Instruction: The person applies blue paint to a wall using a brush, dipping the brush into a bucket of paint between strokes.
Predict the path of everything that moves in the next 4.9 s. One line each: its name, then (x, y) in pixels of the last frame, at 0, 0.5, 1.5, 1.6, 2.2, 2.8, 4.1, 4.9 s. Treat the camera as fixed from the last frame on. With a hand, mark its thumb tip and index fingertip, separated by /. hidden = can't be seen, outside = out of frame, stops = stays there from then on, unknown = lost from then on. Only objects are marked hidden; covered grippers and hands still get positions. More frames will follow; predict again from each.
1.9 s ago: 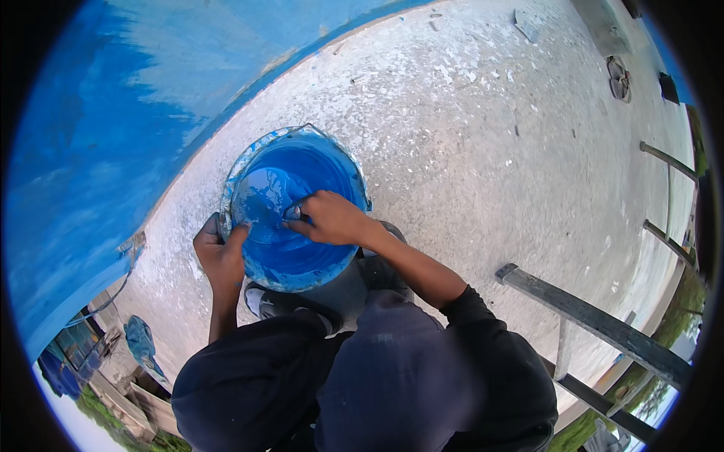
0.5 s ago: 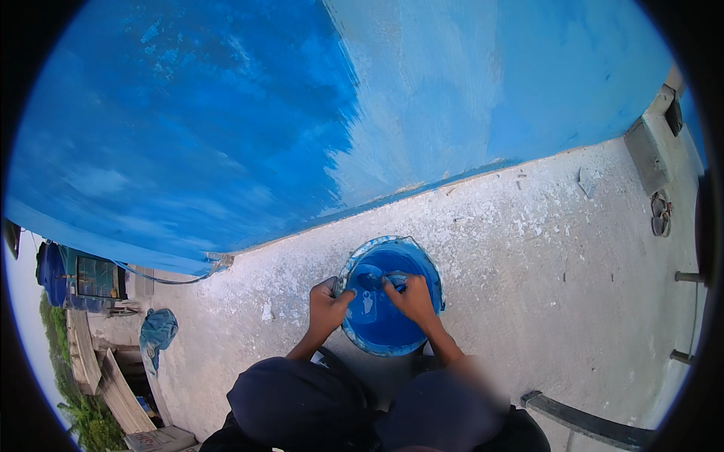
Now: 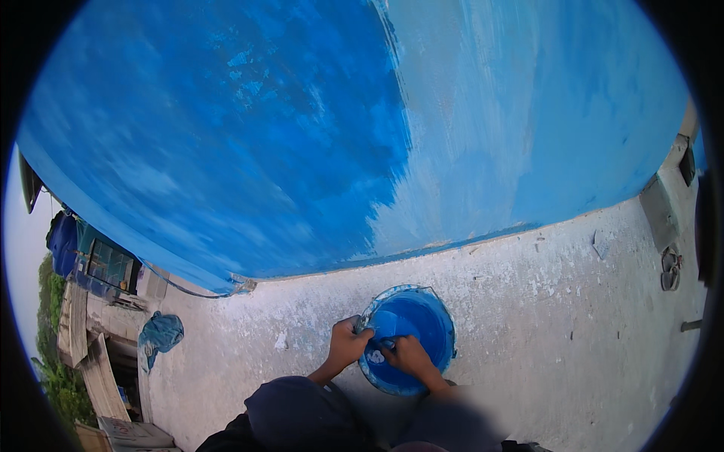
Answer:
blue paint bucket: (406, 339) (410, 340) (432, 315) (432, 314) (435, 289) (426, 300) (413, 300) (403, 293)
paintbrush: (386, 337) (391, 332) (419, 299) (419, 299) (536, 57) (444, 1) outside hidden
left hand: (370, 330)/(367, 333) (379, 329)/(376, 328) (394, 291)/(387, 295) (395, 289)/(388, 293) (355, 246)/(360, 245) (388, 269)/(370, 279) (371, 273)/(353, 285) (364, 274)/(341, 288)
right hand: (382, 350)/(386, 346) (390, 340)/(398, 340) (419, 296)/(418, 306) (419, 296)/(419, 305) (612, 46)/(565, 45) (489, 40)/(461, 2) outside unknown

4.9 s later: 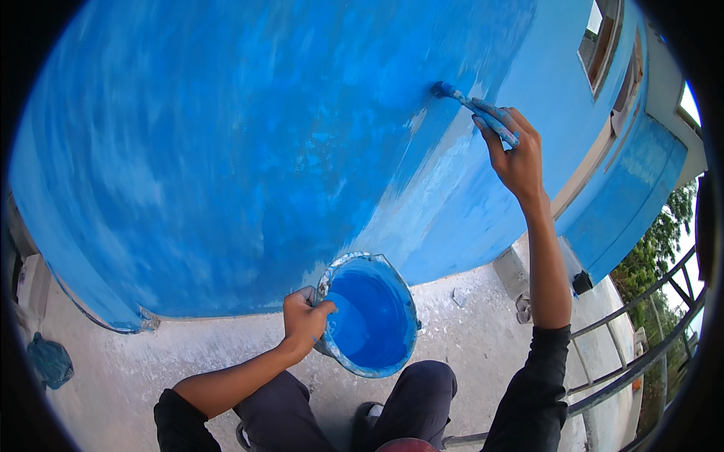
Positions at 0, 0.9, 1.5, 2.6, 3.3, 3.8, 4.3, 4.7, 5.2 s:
paintbrush: (469, 105) (510, 67) (435, 197) (523, 78) (534, 72) (440, 218) (519, 97) (442, 214) (463, 180)
left hand: (333, 305)/(317, 315) (331, 305)/(314, 314) (318, 300)/(302, 311) (326, 298)/(311, 307) (328, 298)/(316, 308) (333, 298)/(314, 312) stops
right hand: (479, 130)/(480, 112) (513, 82)/(511, 70) (442, 206)/(437, 197) (523, 96)/(523, 85) (536, 80)/(532, 69) (446, 226)/(443, 216) (520, 115)/(520, 103) (450, 213)/(444, 207) (498, 180)/(479, 178)

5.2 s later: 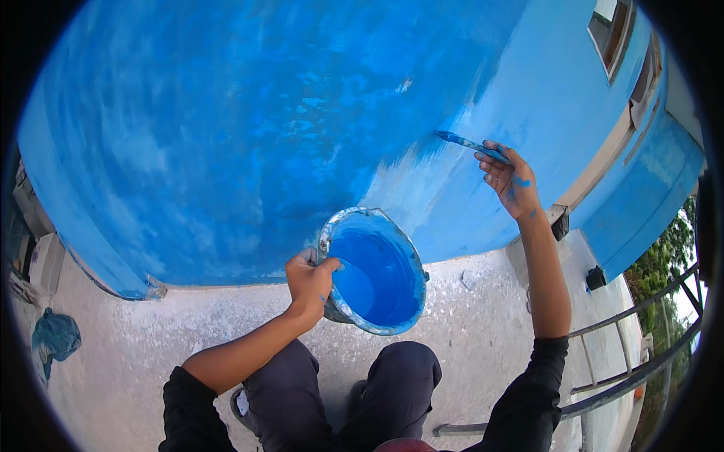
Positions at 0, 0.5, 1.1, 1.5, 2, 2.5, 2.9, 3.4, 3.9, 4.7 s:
blue paint bucket: (371, 271) (370, 271) (373, 274) (372, 274) (368, 273) (362, 279) (357, 276) (363, 277) (358, 281) (360, 282)
paintbrush: (471, 145) (475, 125) (494, 97) (429, 219) (461, 148) (410, 240) (469, 171) (407, 253) (466, 145) (446, 124)
left hand: (336, 261)/(317, 273) (335, 263)/(315, 270) (335, 262)/(313, 270) (336, 263)/(313, 270) (331, 263)/(318, 267) (325, 266)/(312, 269) (319, 263)/(305, 268) (324, 264)/(310, 268) (320, 263)/(310, 266) (326, 263)/(318, 268)
right hand: (506, 145)/(487, 144) (497, 141)/(481, 137) (509, 116)/(494, 109) (441, 217)/(430, 219) (473, 167)/(459, 163) (420, 243)/(411, 245) (482, 184)/(468, 179) (415, 253)/(405, 254) (477, 168)/(460, 160) (464, 153)/(447, 147)

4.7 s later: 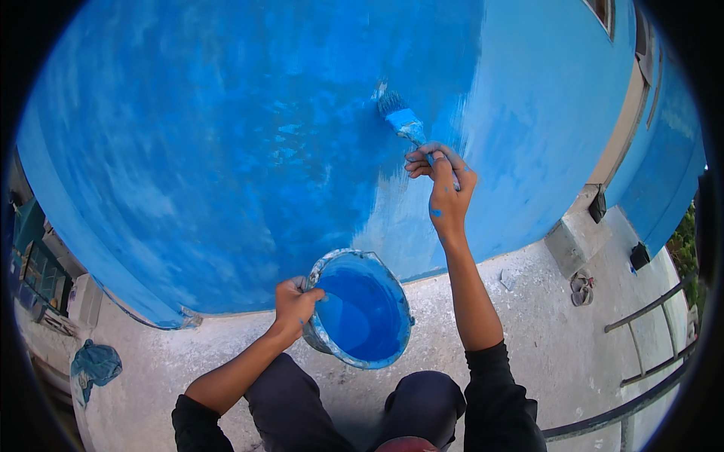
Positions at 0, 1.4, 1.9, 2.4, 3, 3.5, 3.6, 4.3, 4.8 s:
blue paint bucket: (358, 308) (350, 311) (353, 316) (342, 338) (367, 336) (370, 340) stops
paintbrush: (412, 131) (393, 91) (387, 117) (361, 337) (361, 340) (374, 342) (372, 342) (368, 348) (364, 336)
left hand: (322, 292)/(313, 298) (322, 294)/(307, 303) (322, 296)/(306, 303) (315, 312)/(312, 312) (334, 317)/(334, 319) (343, 328)/(340, 330) (344, 329)/(341, 331) (345, 327)/(342, 328) (349, 325)/(344, 325)
right hand: (438, 159)/(419, 156) (422, 101)/(404, 102) (407, 123)/(390, 133) (352, 331)/(362, 338) (357, 342)/(362, 346) (374, 344)/(377, 348) (373, 343)/(374, 346) (368, 350)/(372, 350) (365, 342)/(367, 346)

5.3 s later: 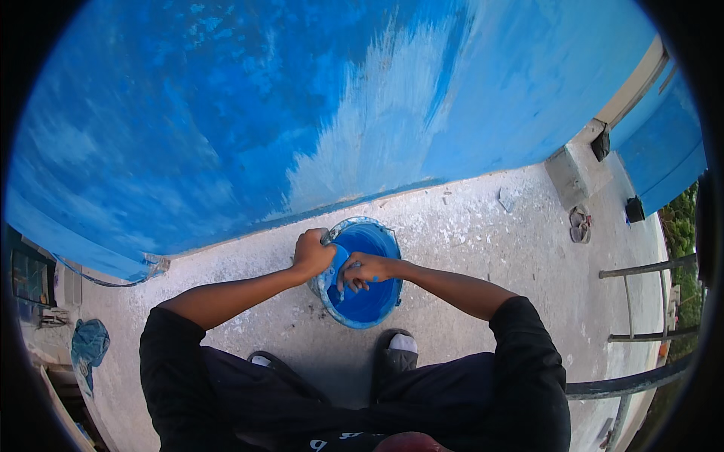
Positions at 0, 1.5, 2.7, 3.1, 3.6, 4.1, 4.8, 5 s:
paintbrush: (340, 269) (346, 285) (350, 269) (353, 271) (369, 119) (464, 56) (434, 151) (449, 114)
right hand: (346, 276)/(344, 288) (342, 278)/(351, 290) (347, 254)/(355, 267) (352, 243)/(362, 258) (427, 78)/(414, 106) (529, 72)/(505, 66) (453, 150)/(439, 153) (475, 117)/(458, 118)

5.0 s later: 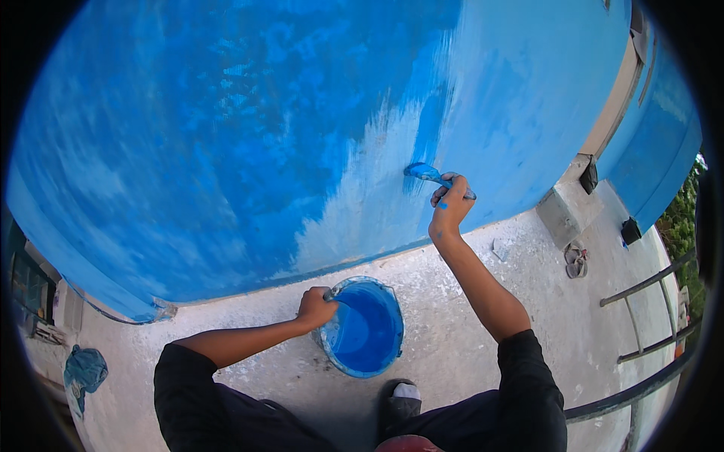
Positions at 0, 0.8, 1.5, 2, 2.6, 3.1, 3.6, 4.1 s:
paintbrush: (436, 177) (440, 196) (439, 200) (442, 205) (456, 175) (455, 175) (469, 130) (479, 109)
right hand: (458, 177)/(444, 180) (458, 199)/(447, 201) (455, 199)/(445, 200) (461, 209)/(453, 211) (478, 186)/(470, 188) (479, 174)/(468, 178) (500, 143)/(487, 142) (514, 123)/(498, 120)

